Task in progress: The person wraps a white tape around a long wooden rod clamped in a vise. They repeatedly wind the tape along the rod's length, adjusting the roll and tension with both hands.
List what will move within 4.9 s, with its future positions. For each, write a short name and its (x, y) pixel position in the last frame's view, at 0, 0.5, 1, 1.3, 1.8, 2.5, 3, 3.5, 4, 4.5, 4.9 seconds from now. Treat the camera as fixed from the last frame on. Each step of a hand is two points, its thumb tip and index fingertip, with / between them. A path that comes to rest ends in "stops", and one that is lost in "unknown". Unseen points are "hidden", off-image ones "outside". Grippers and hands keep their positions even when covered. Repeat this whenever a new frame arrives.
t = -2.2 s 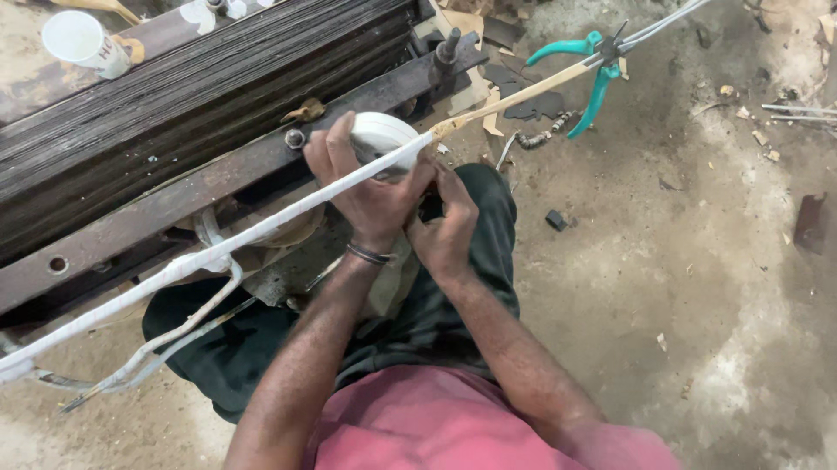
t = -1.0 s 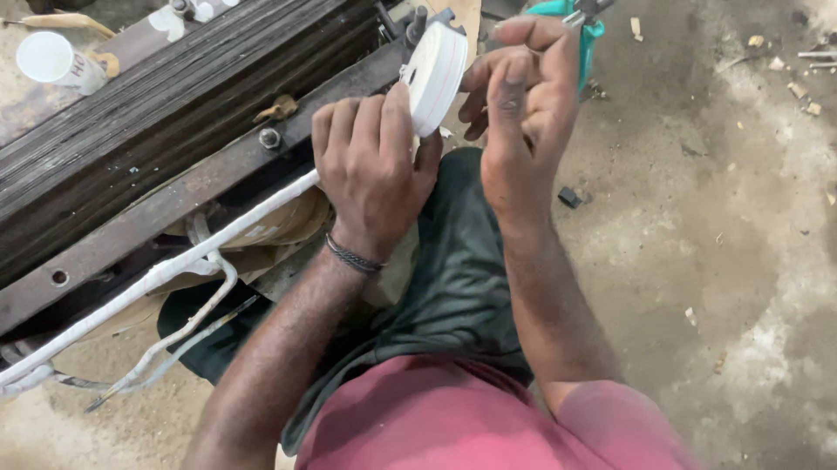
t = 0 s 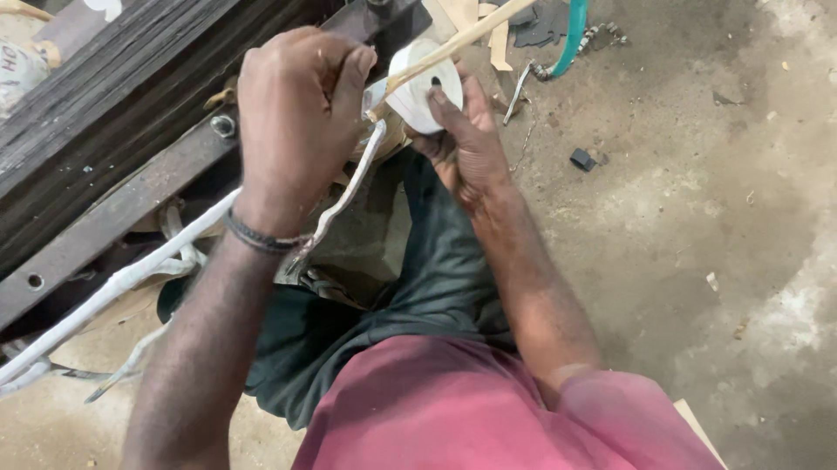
white cloth tape roll: (426, 86) (425, 134) (423, 135) (416, 85) (300, 44) (352, 128) (400, 138) (412, 162) (418, 138) (439, 80) (397, 44)
left hand: (367, 59)/(359, 61) (347, 103)/(360, 80) (420, 144)/(446, 114) (363, 81)/(372, 40) (328, 119)/(291, 73) (374, 138)/(319, 98) (412, 164)/(387, 165) (399, 200)/(392, 164) (426, 156)/(405, 144) (413, 147)/(398, 135) (361, 70)/(321, 30)
right hand: (432, 86)/(436, 59) (441, 128)/(433, 97) (477, 123)/(442, 140) (394, 138)/(437, 56) (296, 54)/outside (388, 155)/(398, 131) (384, 159)/(407, 108) (397, 184)/(406, 109) (429, 170)/(448, 112) (447, 69)/(459, 47) (410, 22)/(429, 5)

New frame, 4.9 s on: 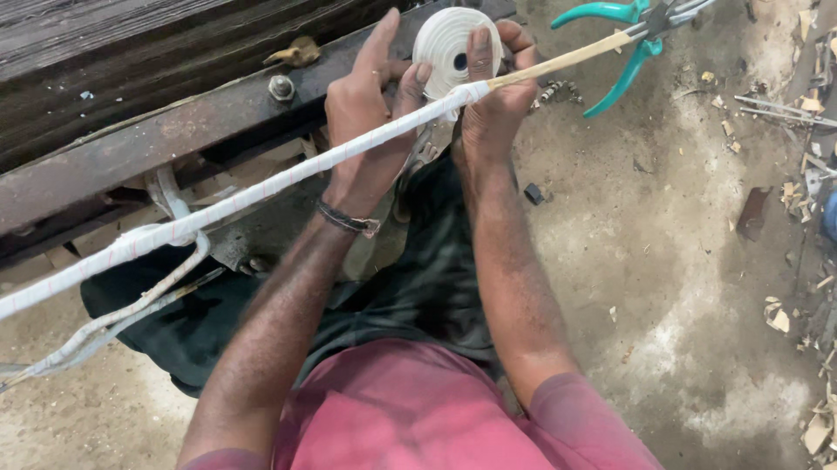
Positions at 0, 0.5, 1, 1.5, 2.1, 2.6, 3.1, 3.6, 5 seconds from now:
white cloth tape roll: (456, 55) (400, 84) (404, 107) (442, 164) (480, 67) (419, 57) (393, 114) (465, 159) (407, 57)
left hand: (432, 71)/(396, 19) (423, 101)/(384, 41) (424, 118)/(370, 89) (453, 183)/(415, 185) (440, 71)/(425, 48) (430, 80)/(392, 1) (411, 116)/(369, 81) (446, 186)/(425, 172) (423, 88)/(371, 21)
right hand: (483, 39)/(493, 28) (486, 91)/(472, 80) (445, 118)/(421, 133) (471, 144)/(453, 149) (482, 46)/(508, 47) (472, 71)/(468, 41) (441, 117)/(418, 142) (480, 137)/(463, 144) (462, 83)/(456, 43)

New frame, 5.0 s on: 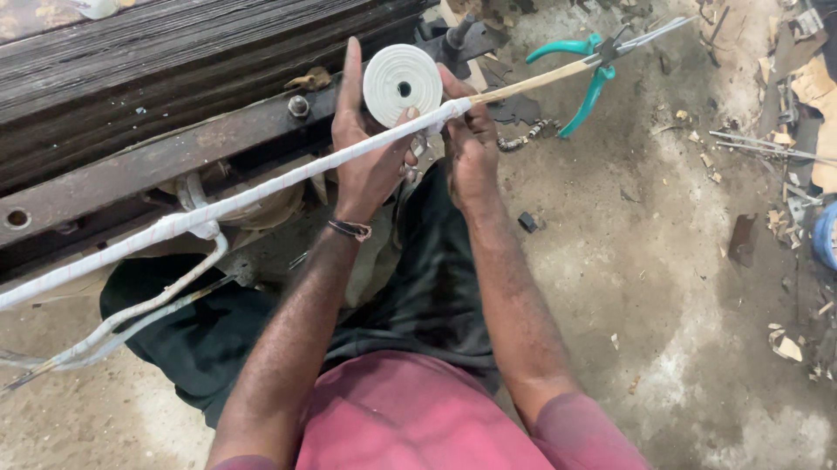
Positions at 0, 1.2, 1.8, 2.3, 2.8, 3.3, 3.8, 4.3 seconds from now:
white cloth tape roll: (402, 86) (414, 152) (478, 127) (478, 107) (475, 99) (445, 68) (423, 72) (394, 112)
left hand: (414, 107)/(371, 57) (413, 147)/(384, 144) (437, 122)/(431, 109) (455, 127)/(448, 83) (447, 134)/(474, 84) (408, 115)/(406, 50) (431, 93)/(401, 25) (415, 120)/(369, 77)
right hand: (448, 109)/(443, 77) (435, 161)/(426, 159) (492, 97)/(489, 91) (523, 88)/(497, 77) (543, 92)/(504, 65) (479, 97)/(485, 66) (470, 102)/(472, 78) (427, 134)/(416, 135)

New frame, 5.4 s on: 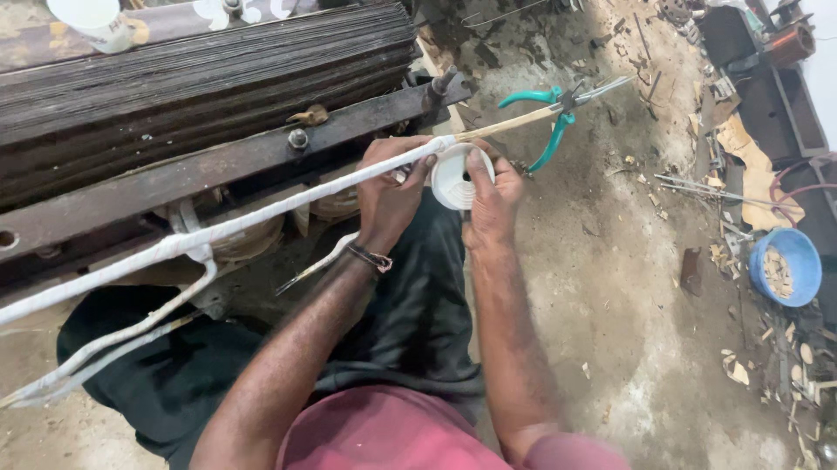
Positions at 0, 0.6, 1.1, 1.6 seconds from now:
white cloth tape roll: (462, 176) (452, 152) (445, 120) (419, 113)
left hand: (433, 157)/(430, 140) (453, 184)/(449, 126) (415, 152)/(414, 119) (416, 131)/(392, 72)
right hand: (473, 154)/(474, 146) (482, 127)/(471, 122) (471, 126)/(467, 102) (470, 103)/(433, 74)

